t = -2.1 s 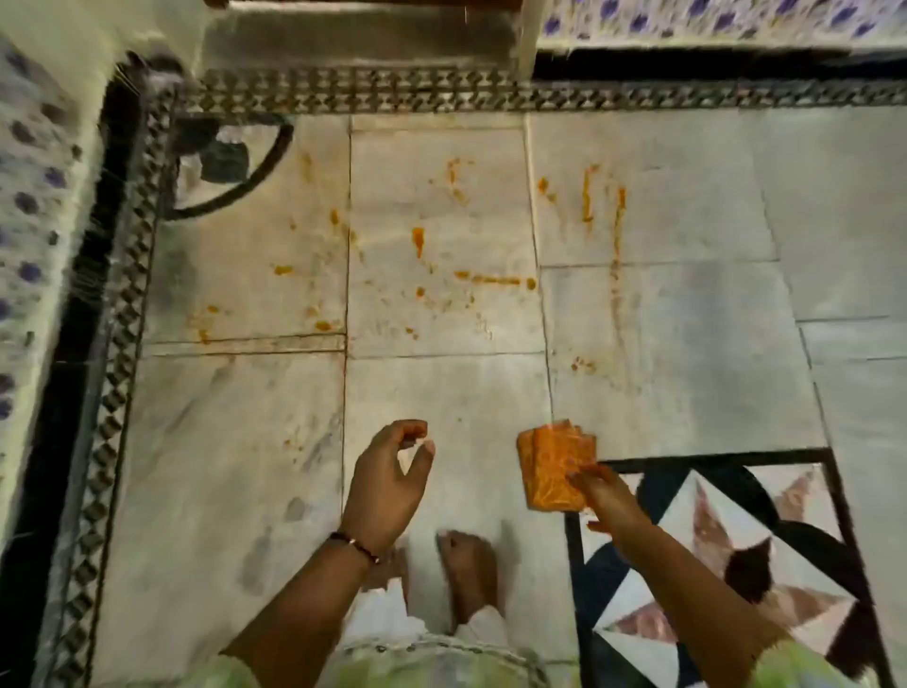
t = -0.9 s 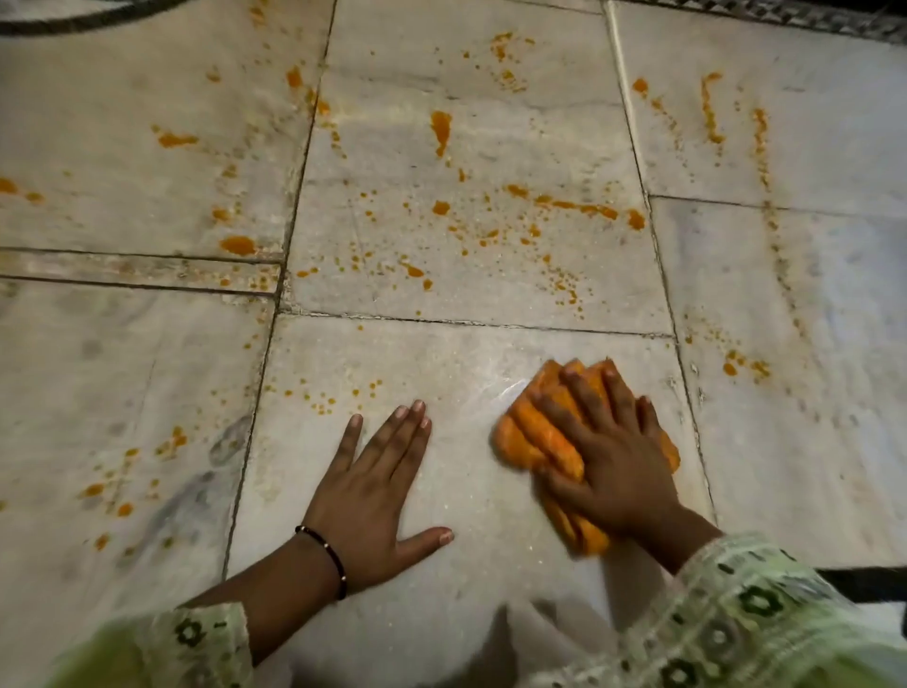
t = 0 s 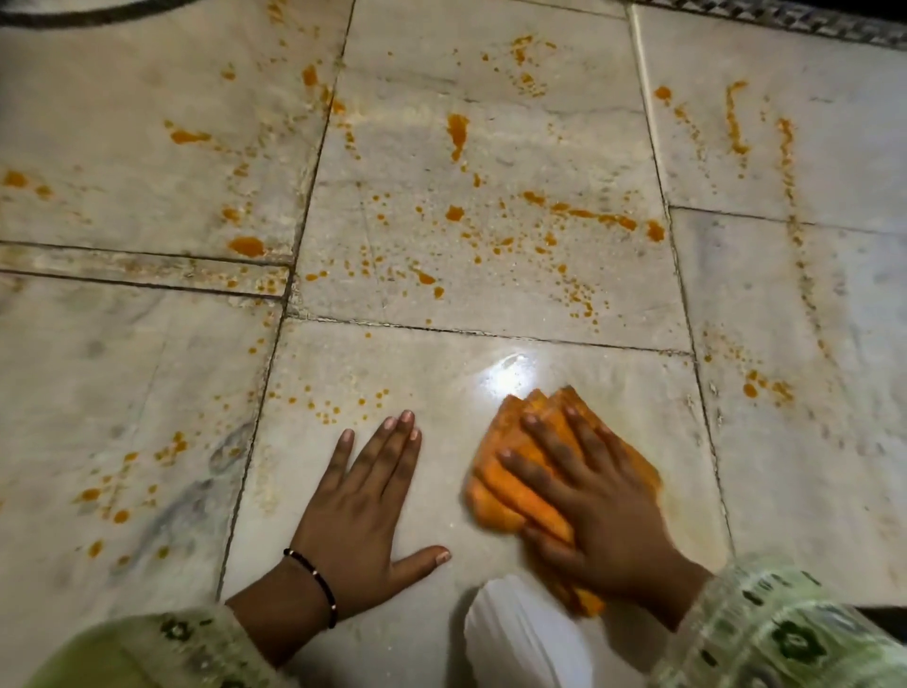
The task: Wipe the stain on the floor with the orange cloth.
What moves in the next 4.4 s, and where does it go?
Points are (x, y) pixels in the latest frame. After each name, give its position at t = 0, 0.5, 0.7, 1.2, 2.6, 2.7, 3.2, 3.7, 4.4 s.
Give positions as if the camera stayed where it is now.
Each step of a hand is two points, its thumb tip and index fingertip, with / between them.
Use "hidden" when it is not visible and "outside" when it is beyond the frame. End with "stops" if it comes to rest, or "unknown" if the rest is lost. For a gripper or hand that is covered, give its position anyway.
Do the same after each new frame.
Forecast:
folded orange cloth: (563, 489) (536, 461) (633, 464) (551, 494) (273, 433) (271, 475) (236, 463) (272, 459) (190, 587)
left hand: (447, 540)/(412, 438) (445, 542)/(412, 438) (446, 539)/(411, 437) (343, 542)/(305, 441) (110, 594)/(16, 519) (109, 594)/(8, 519) (115, 589)/(24, 520) (106, 593)/(14, 525) outside
right hand: (523, 525)/(505, 444) (493, 503)/(479, 421) (595, 478)/(582, 405) (552, 554)/(490, 490) (194, 448)/(194, 368) (203, 510)/(186, 431) (148, 485)/(148, 402) (194, 475)/(190, 394) (112, 669)/(65, 609)

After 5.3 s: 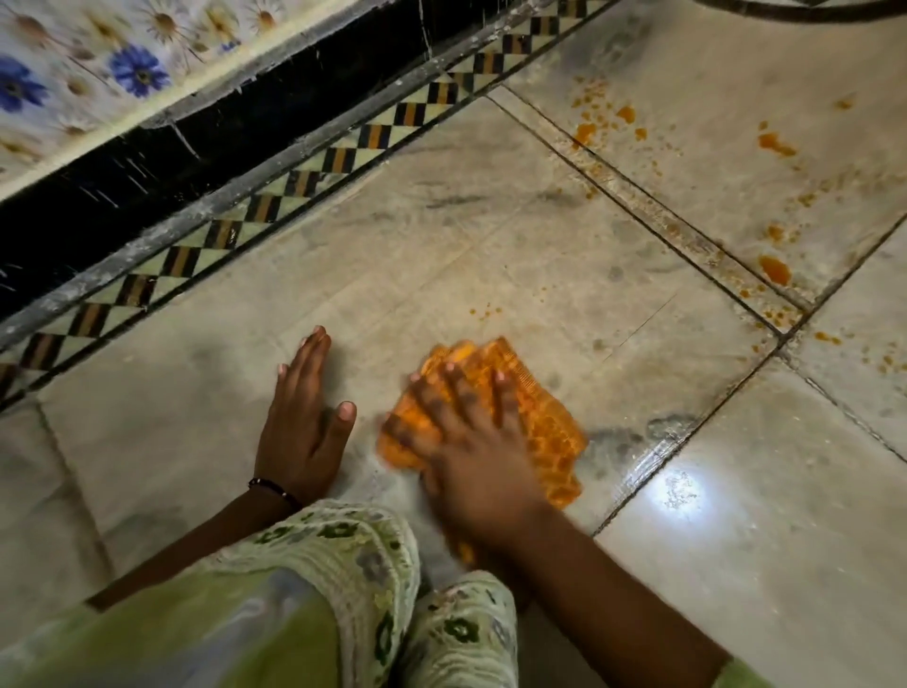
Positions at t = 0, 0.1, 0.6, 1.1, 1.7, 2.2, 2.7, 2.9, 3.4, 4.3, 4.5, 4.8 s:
folded orange cloth: (486, 437) (448, 445) (577, 466) (642, 416) (628, 400) (706, 410) (711, 380) (809, 558) outside outside outside outside
left hand: (353, 388)/(326, 333) (345, 381)/(322, 330) (432, 374)/(410, 315) (466, 385)/(418, 317) (467, 385)/(421, 323) (470, 382)/(422, 321) (473, 377)/(427, 317) (613, 346)/(561, 263) (874, 511)/(867, 400) (886, 568)/(867, 466) (897, 570)/(867, 466) outside
right hand: (418, 468)/(388, 416) (380, 481)/(346, 431) (497, 468)/(491, 405) (564, 399)/(576, 337) (551, 387)/(558, 328) (633, 390)/(642, 334) (639, 373)/(629, 316) (762, 619)/(702, 552) (853, 594)/(838, 508) outside outside outside

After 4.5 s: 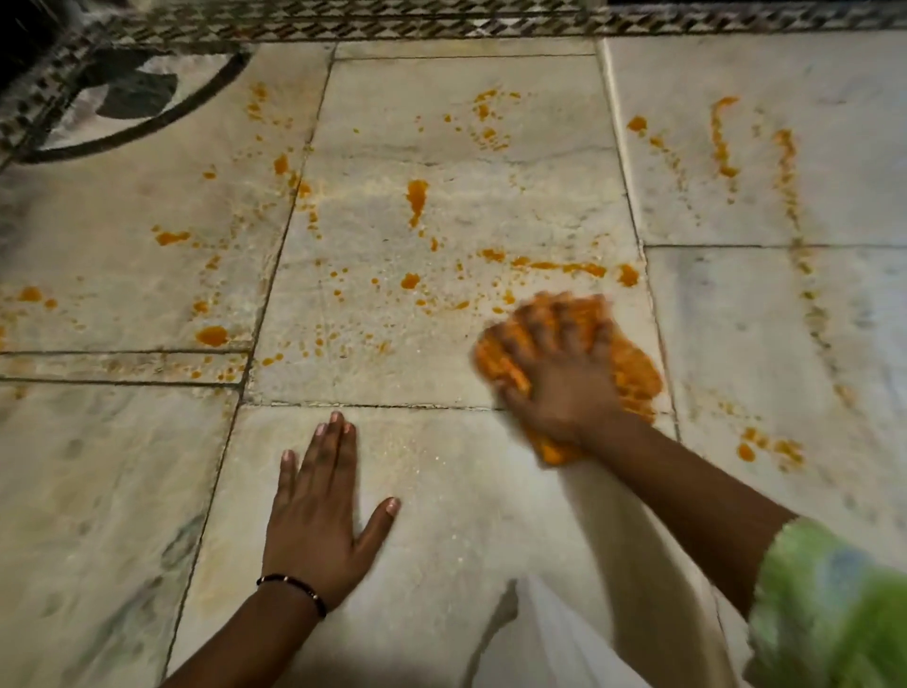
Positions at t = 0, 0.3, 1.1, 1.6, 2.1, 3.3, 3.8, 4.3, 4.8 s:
folded orange cloth: (567, 373) (647, 506) (855, 534) (737, 553) (765, 453) (874, 407) (889, 537) (715, 468) (651, 465)
left hand: (390, 491)/(350, 426) (461, 488)/(417, 407) (571, 504)/(534, 420) (572, 506)/(535, 423) (593, 498)/(549, 412) (662, 493)/(618, 409) (566, 488)/(527, 399) (551, 492)/(527, 412) (552, 492)/(528, 412)
right hand: (498, 379)/(497, 317) (589, 537)/(565, 460) (790, 490)/(792, 430) (671, 556)/(657, 484) (693, 427)/(711, 366) (799, 355)/(850, 320) (815, 495)/(828, 442) (654, 459)/(657, 392) (583, 474)/(572, 410)

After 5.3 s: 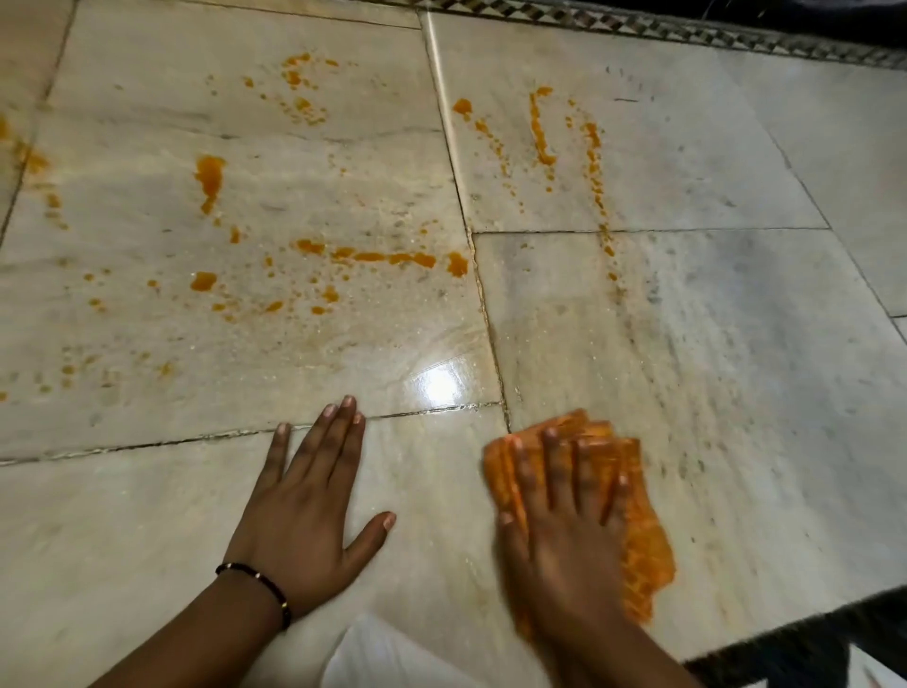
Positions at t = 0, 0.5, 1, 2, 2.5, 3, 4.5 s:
folded orange cloth: (578, 522) (676, 479) (692, 461) (524, 504) (347, 420) (261, 530) outside
left hand: (386, 507)/(357, 419) (387, 504)/(356, 419) (384, 508)/(356, 419) (385, 506)/(356, 419) (135, 485)/(132, 394) outside outside
right hand: (502, 504)/(527, 437) (616, 446)/(652, 396) (641, 411)/(679, 375) (476, 552)/(447, 480) (286, 479)/(242, 428) (185, 605)/(157, 502) outside

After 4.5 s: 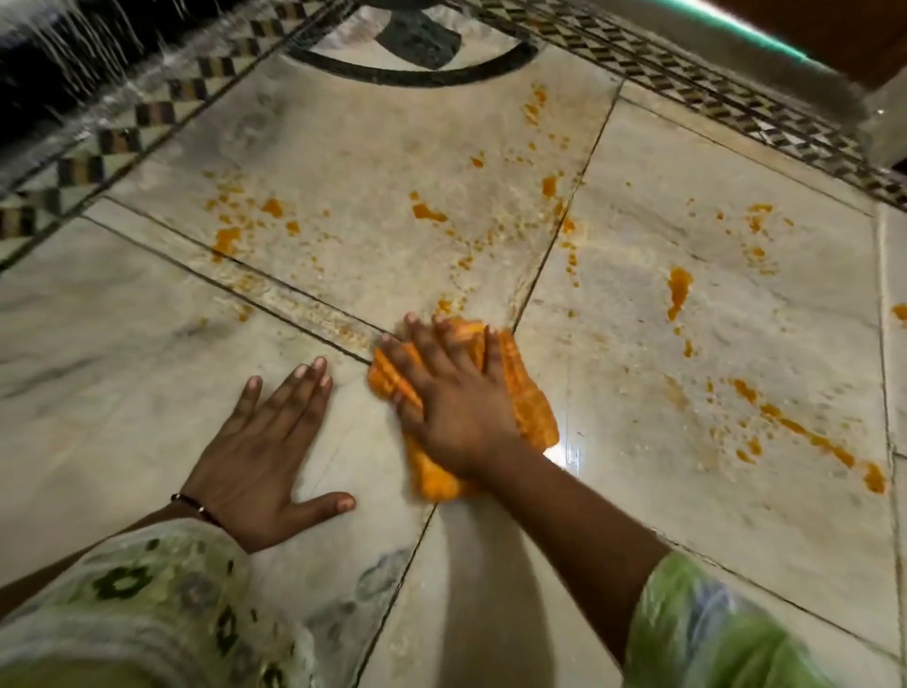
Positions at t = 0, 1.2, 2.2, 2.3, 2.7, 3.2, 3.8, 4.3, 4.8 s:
folded orange cloth: (463, 404) (431, 405) (618, 483) (587, 540) (633, 429) (568, 412) (562, 419) (462, 490) (511, 434)
left hand: (357, 489)/(324, 383) (354, 492)/(328, 385) (429, 508)/(415, 391) (457, 512)/(445, 398) (458, 513)/(448, 400) (458, 509)/(448, 401) (459, 510)/(449, 402) (315, 428)/(272, 343) (302, 407)/(238, 324)
right hand: (397, 385)/(391, 326) (354, 393)/(346, 335) (564, 435)/(594, 381) (525, 487)/(558, 432) (581, 393)/(593, 340) (509, 375)/(522, 322) (498, 390)/(504, 334) (381, 464)/(391, 396) (440, 419)/(451, 356)

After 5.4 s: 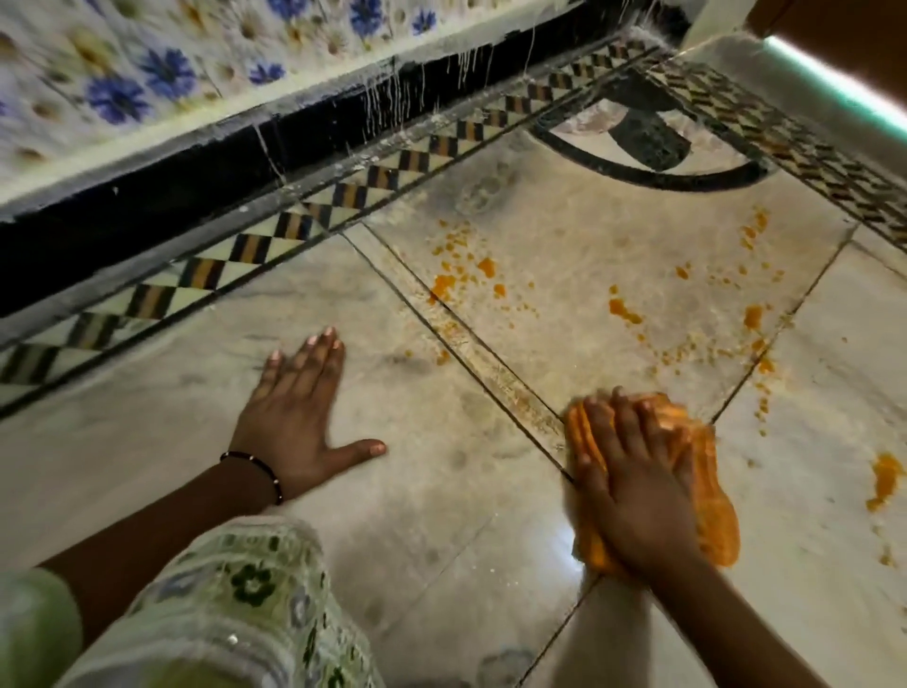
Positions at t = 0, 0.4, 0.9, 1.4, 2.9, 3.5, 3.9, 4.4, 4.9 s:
folded orange cloth: (651, 485) (521, 350) (446, 387) (533, 478) (493, 379) (465, 270) (467, 288) (509, 327) (592, 331)
left hand: (387, 435)/(338, 345) (384, 439)/(338, 343) (386, 436)/(339, 349) (389, 435)/(340, 346) (396, 325)/(352, 245) (406, 336)/(359, 273) (401, 331)/(358, 273) (403, 333)/(357, 271) (403, 329)/(358, 265)
right hand: (584, 454)/(591, 397) (465, 329)/(460, 285) (376, 371)/(367, 317) (455, 461)/(457, 406) (442, 407)/(410, 354) (415, 277)/(396, 235) (404, 300)/(386, 256) (442, 342)/(445, 286) (527, 327)/(543, 284)

